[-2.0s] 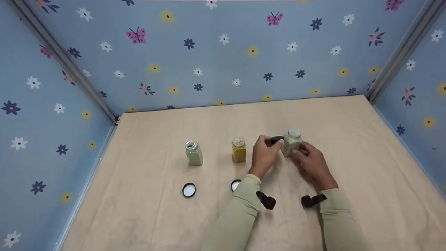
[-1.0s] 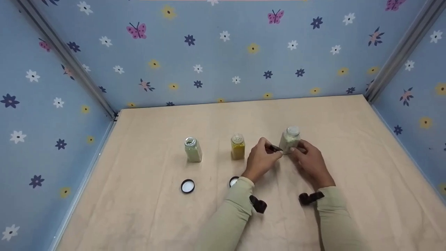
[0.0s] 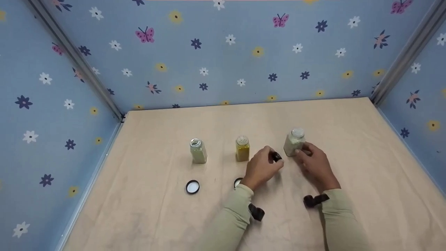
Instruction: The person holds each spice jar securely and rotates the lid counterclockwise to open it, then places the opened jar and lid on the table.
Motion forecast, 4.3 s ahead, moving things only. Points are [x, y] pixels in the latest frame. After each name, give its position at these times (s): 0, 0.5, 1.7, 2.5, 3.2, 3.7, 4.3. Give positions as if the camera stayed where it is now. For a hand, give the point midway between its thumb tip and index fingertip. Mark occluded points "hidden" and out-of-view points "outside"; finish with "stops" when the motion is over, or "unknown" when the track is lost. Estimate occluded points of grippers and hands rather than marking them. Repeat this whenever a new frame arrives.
black jar lid with white liner: [276, 157] [279, 160] [288, 174] [291, 181] [292, 183] stops
left hand: [274, 156] [277, 156] [286, 170] [288, 178] stops

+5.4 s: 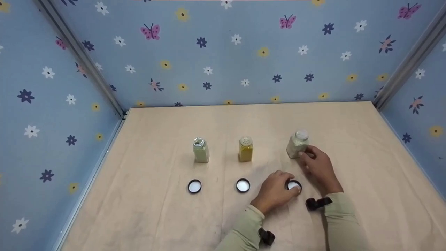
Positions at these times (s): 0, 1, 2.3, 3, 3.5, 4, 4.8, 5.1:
left hand: [291, 180] [291, 183] [285, 177] [266, 165] [253, 160] [246, 160] [217, 159] [206, 158]

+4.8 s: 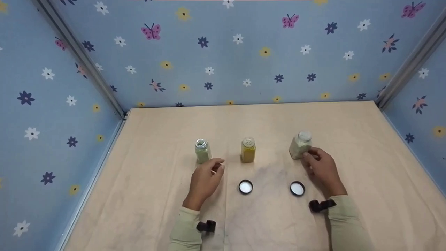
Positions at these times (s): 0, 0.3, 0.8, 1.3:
left hand: [219, 160] [208, 160] [194, 157] [192, 158]

